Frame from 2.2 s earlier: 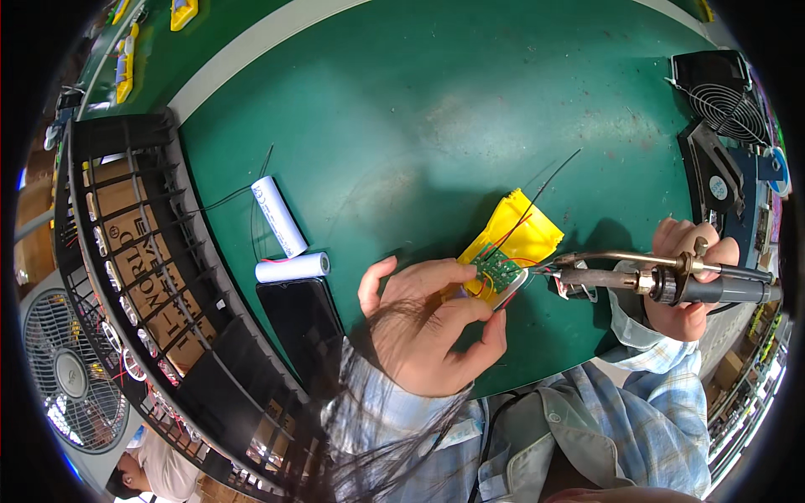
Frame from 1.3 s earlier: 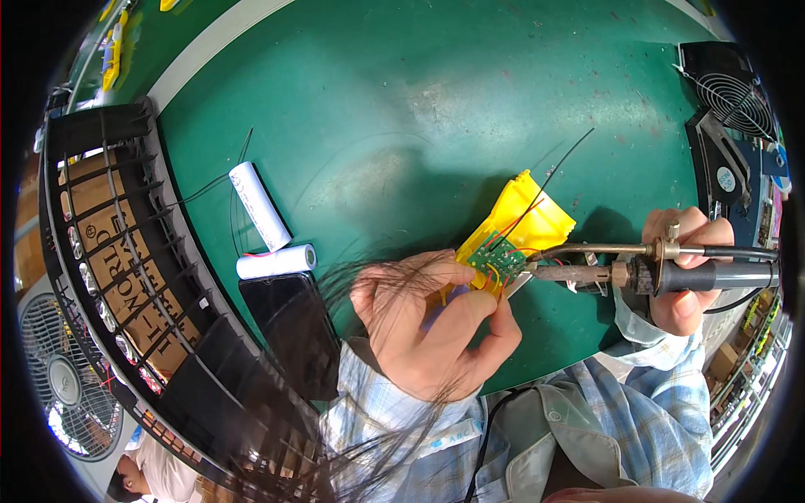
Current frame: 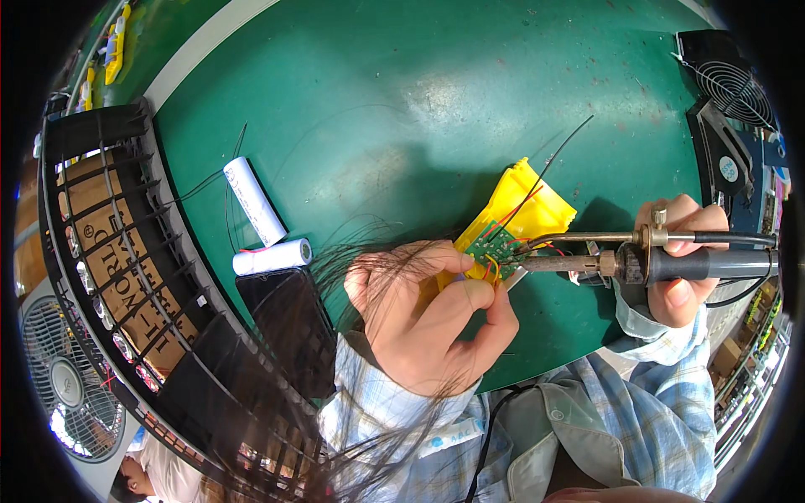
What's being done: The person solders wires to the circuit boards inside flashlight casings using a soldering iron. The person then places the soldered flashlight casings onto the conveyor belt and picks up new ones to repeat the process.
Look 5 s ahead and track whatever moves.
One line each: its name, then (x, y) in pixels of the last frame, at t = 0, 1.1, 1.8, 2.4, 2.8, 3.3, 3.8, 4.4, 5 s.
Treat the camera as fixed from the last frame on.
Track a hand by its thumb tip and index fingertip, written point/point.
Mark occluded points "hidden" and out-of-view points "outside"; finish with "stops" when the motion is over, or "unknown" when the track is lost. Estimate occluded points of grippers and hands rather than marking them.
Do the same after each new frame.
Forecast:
soldering iron with solder feeder: (644, 264) (644, 264) (644, 260) (646, 264) (645, 262) (648, 261) (651, 260) (661, 258) (672, 240)

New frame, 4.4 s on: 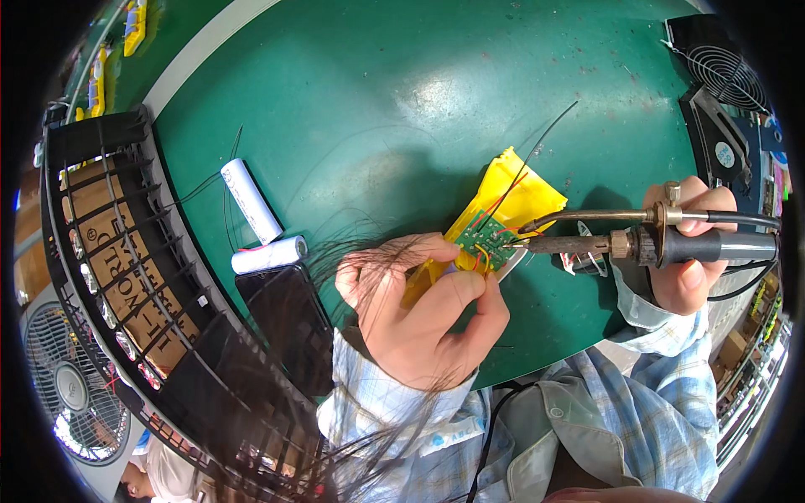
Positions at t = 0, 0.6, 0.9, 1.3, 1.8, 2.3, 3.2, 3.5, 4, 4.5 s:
soldering iron with solder feeder: (654, 244) (665, 225) (667, 217) (664, 221) (664, 227) (653, 239) (647, 242) (642, 243) stops
left hand: (475, 289)/(474, 284) (472, 334)/(472, 323) (466, 364)/(464, 364) (431, 326)/(422, 336) (446, 308)/(443, 327) (468, 289)/(458, 294) (452, 289)/(450, 284) (453, 291)/(451, 281) unknown
right hand: (689, 280)/(692, 222) (693, 256)/(696, 201) (693, 243)/(694, 191) (689, 246)/(691, 191) (693, 258)/(697, 199) (680, 271)/(686, 212) (679, 280)/(679, 218) (673, 280)/(675, 218) (672, 283)/(674, 218) (668, 288)/(670, 226)

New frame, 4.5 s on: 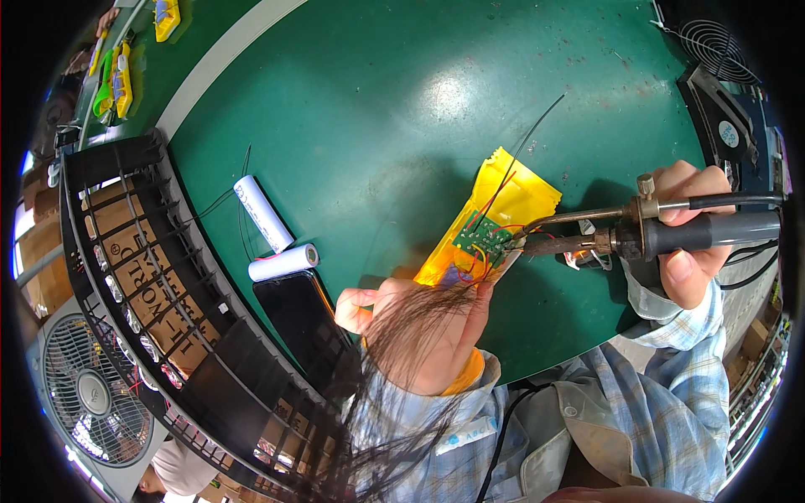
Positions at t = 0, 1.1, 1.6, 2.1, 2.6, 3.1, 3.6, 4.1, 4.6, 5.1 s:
soldering iron with solder feeder: (640, 239) (642, 238) (649, 242) (652, 240) (673, 219) (700, 175) (703, 108) (708, 107) (706, 102) (698, 93)
yellow flashlight casing: (477, 246) (477, 245) (478, 245) (479, 245) (481, 245) (480, 239) outside outside outside hidden
left hand: (459, 287)/(448, 285) (437, 289)/(430, 278) (445, 288)/(438, 275) unknown
right hand: (669, 280)/(668, 214) (672, 278)/(670, 215) (678, 279)/(680, 220) (681, 280)/(680, 218) (709, 254)/(698, 191) (729, 196)/(719, 146) (695, 116)/(701, 94) (698, 112)/(713, 96) (696, 107)/(708, 92) (695, 104)/(702, 87)

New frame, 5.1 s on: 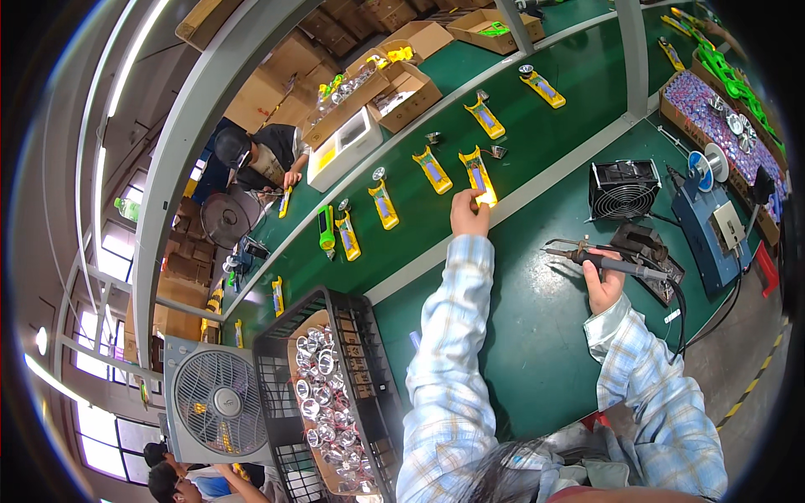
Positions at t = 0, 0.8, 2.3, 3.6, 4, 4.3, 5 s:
soldering iron with solder feeder: (589, 258) (579, 268) (580, 284) (563, 337) stops
yellow flashlight casing: (433, 171) (429, 168) (526, 366) (537, 373) stops
left hand: (481, 208)/(473, 200) (439, 163)/(431, 165) (503, 376)/(504, 362) (517, 377)/(515, 366) stops
right hand: (586, 266)/(593, 252) (585, 276)/(590, 261) (590, 289)/(594, 270) (569, 347)/(577, 323) (568, 350)/(576, 325) (566, 348)/(574, 325) (565, 346)/(570, 324)

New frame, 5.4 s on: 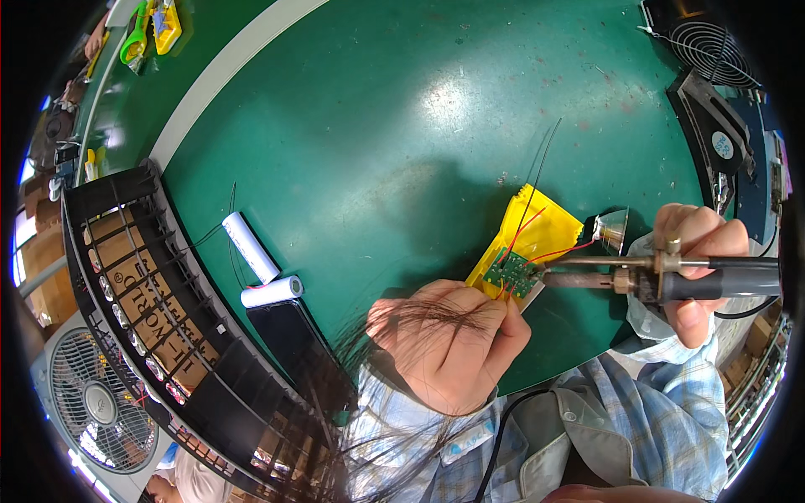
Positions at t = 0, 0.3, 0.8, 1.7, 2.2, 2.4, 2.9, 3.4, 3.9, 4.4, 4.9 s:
soldering iron with solder feeder: (657, 284) (658, 276) (646, 282) (667, 263) (667, 259) (668, 260) (670, 262) (665, 272) (663, 273) stops
left hand: (493, 311)/(502, 307) (494, 308)/(502, 303) (500, 308)/(509, 303) (509, 406)/(483, 382) (480, 367)/(469, 360) (475, 353)/(470, 348) (476, 332)/(479, 326) (483, 330)/(491, 326) (494, 318)/(493, 319) stops
right hand: (666, 323)/(691, 264) (679, 330)/(698, 265) (665, 326)/(686, 265) (695, 306)/(697, 242) (697, 295)/(697, 230) (698, 298)/(697, 232) (695, 306)/(700, 238) (690, 315)/(706, 252) unknown

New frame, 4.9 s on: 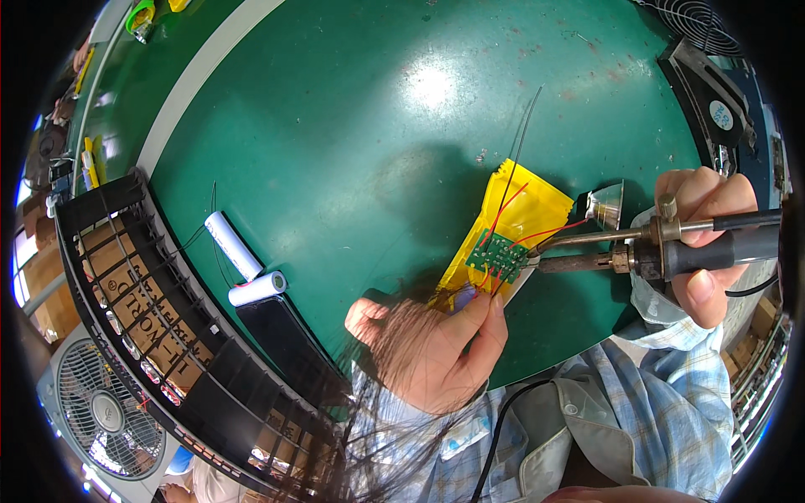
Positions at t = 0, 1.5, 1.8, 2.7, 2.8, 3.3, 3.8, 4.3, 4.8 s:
soldering iron with solder feeder: (659, 258) (658, 257) (663, 257) (685, 246) (677, 244) (681, 236) (691, 163) (700, 131) (688, 122)
yellow flashlight casing: (492, 262) (492, 261) (493, 262) (493, 262) (491, 262) (495, 266) (482, 262) outside outside
left hand: (483, 306)/(480, 307) (485, 305)/(482, 306) (484, 304)/(481, 305) (481, 302)/(483, 303) (482, 302)/(482, 302) (485, 312)/(483, 304) (460, 313)/(423, 290) outside unknown
right hand: (688, 302)/(705, 232) (686, 295)/(705, 229) (688, 303)/(709, 234) (715, 289)/(721, 217) (715, 289)/(719, 218) (719, 279)/(715, 206) (723, 182)/(706, 133) (711, 145)/(712, 115) (700, 141)/(695, 111)

